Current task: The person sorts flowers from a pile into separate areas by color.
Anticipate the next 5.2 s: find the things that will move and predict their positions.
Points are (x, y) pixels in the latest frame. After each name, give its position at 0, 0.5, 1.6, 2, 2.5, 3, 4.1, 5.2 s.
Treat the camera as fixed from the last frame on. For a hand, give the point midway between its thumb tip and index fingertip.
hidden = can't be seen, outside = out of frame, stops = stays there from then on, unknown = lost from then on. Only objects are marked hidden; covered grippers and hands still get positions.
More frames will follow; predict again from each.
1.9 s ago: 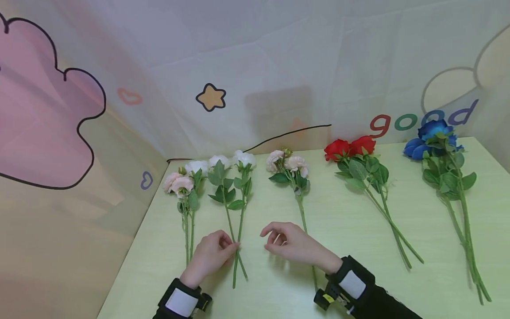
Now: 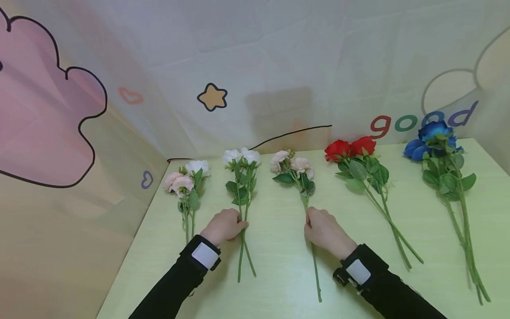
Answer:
pale pink flower sprig: (186, 211) (186, 211) (186, 211) (186, 213) (184, 213) (179, 211) (227, 189) (295, 200)
left hand: (248, 223) (240, 216) (196, 233) (196, 236) (193, 233) (192, 224) (239, 209) (304, 231)
right hand: (308, 221) (301, 213) (259, 219) (260, 222) (263, 221) (267, 221) (293, 214) (316, 207)

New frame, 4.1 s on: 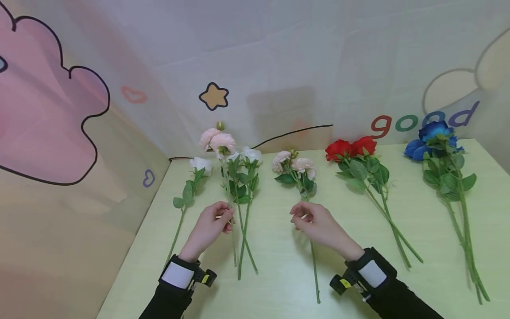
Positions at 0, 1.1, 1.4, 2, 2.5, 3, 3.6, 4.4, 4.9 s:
pale pink flower sprig: (228, 188) (295, 199) (304, 199) (318, 205) (313, 207) (311, 207) (306, 204) stops
left hand: (240, 208) (304, 230) (313, 228) (314, 233) (310, 239) (305, 239) (303, 237) (287, 222) (255, 219)
right hand: (293, 213) (316, 206) (321, 205) (331, 204) (326, 210) (313, 211) (309, 208) (309, 204) (299, 207)

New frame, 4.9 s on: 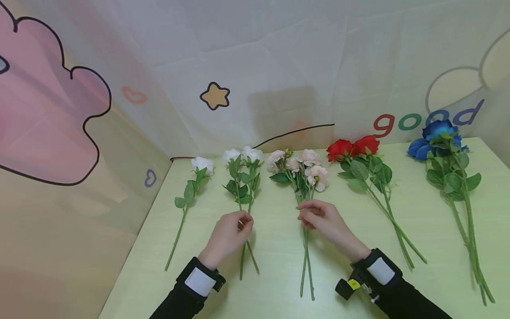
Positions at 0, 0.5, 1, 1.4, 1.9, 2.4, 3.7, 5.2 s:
white rose with leafy stem: (187, 205) (187, 205) (187, 205) (187, 205) (189, 205) (193, 207) (207, 196) (240, 197)
left hand: (257, 219) (217, 217) (189, 220) (190, 226) (191, 229) (198, 233) (216, 223) (252, 230)
right hand: (300, 207) (282, 206) (266, 215) (263, 219) (263, 220) (267, 220) (297, 213) (310, 209)

